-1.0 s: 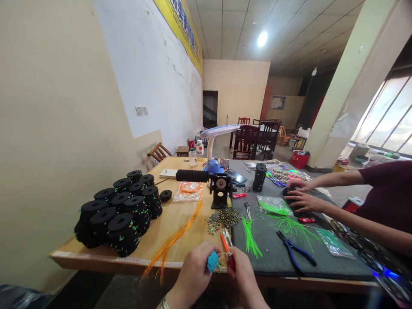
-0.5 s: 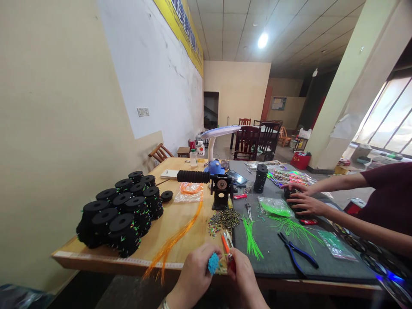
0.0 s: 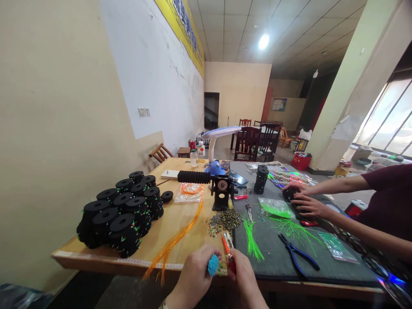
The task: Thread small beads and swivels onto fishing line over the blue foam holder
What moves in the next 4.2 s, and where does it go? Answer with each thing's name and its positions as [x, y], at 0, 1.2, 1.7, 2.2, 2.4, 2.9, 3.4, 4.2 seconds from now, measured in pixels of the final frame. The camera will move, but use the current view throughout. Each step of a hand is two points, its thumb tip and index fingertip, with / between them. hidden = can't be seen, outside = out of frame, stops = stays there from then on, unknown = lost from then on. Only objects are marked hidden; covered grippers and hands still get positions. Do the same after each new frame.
blue foam holder: [213, 265] [202, 258] [203, 257] [201, 258] [201, 259] [200, 258] [200, 259] [194, 269]
red lighter: [232, 266] [270, 238] [271, 242] stops
left hand: [214, 261]/[221, 264] [213, 252]/[212, 254] [213, 254]/[212, 257] [211, 259]/[212, 256] [212, 260]/[213, 258] [211, 258]/[211, 261] [212, 260]/[210, 263] [206, 268]/[205, 274]
right hand: [230, 245]/[231, 264] [270, 238]/[269, 238] [220, 254]/[209, 249] [221, 256]/[216, 259] [221, 257]/[216, 259] [218, 259]/[215, 261] [217, 258]/[214, 262] [215, 269]/[207, 269]

